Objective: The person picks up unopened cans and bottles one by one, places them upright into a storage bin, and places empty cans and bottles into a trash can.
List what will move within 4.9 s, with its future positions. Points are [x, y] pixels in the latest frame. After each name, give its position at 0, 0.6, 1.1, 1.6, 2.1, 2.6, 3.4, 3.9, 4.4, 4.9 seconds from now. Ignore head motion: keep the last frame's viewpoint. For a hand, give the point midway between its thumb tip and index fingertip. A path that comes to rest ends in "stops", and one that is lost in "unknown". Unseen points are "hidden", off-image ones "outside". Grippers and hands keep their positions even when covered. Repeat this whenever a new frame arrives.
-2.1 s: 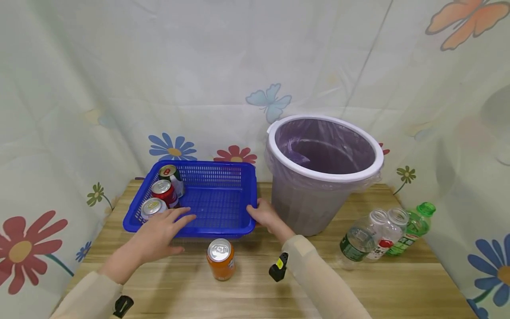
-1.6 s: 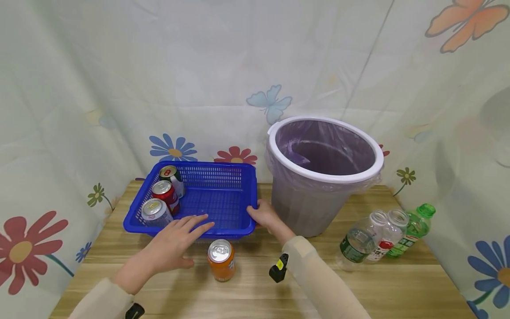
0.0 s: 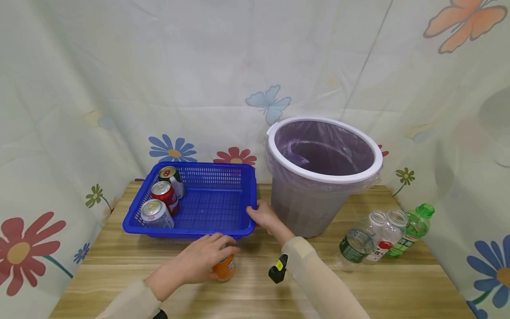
orange soda can: [223, 266] [223, 266] [223, 266] [223, 266] [223, 267] [223, 268] [218, 264] [216, 258] [214, 250] [211, 237]
left hand: [235, 261] [235, 261] [233, 262] [233, 262] [233, 262] [233, 264] [226, 263] [225, 257] [222, 249] [220, 235]

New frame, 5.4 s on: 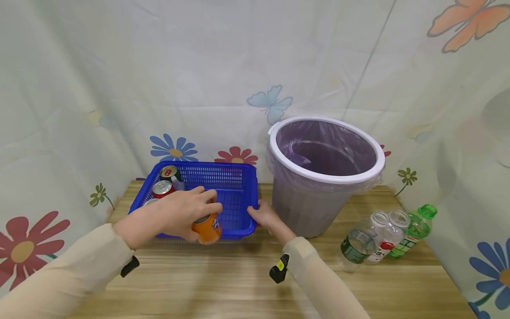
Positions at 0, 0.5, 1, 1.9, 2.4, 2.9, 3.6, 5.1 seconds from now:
orange soda can: [207, 227] [202, 215] [199, 209] [198, 201] [196, 202] [195, 202] [194, 201] [194, 190]
left hand: [215, 224] [209, 212] [206, 207] [207, 197] [205, 197] [204, 197] [204, 196] [202, 183]

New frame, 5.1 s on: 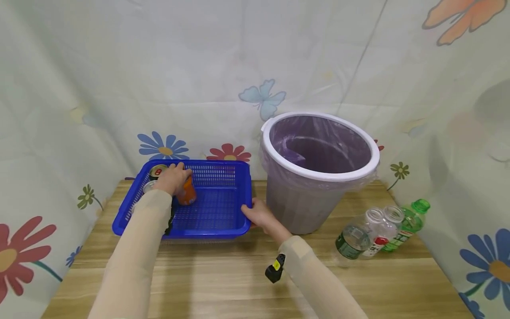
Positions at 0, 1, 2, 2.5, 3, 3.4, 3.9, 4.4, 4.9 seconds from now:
left hand: [194, 182] [194, 176] [194, 176] [195, 176] [195, 177] [194, 179] [194, 182] [200, 186] [215, 185]
right hand: [248, 206] [248, 205] [247, 206] [247, 206] [248, 207] [249, 208] [254, 210] [258, 217] [259, 223]

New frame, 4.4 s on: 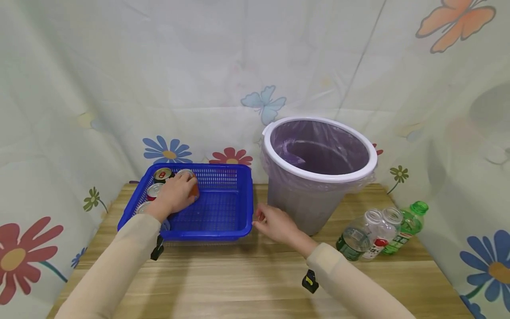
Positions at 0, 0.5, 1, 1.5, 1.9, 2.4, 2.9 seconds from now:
left hand: [203, 188] [217, 187] [236, 173] [253, 154] [261, 143] [271, 142] [272, 142]
right hand: [259, 218] [261, 224] [267, 226] [277, 231] [291, 231] [313, 228] [333, 222]

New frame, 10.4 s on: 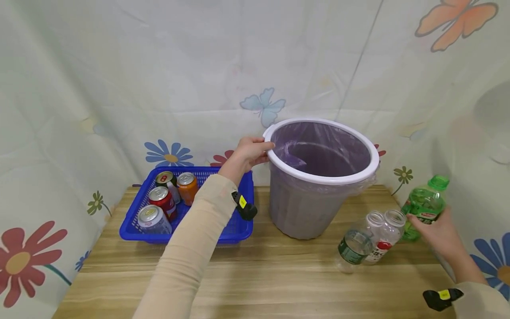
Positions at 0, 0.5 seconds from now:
green plastic bottle: [423, 207] [427, 190]
right hand: [408, 206] [414, 189]

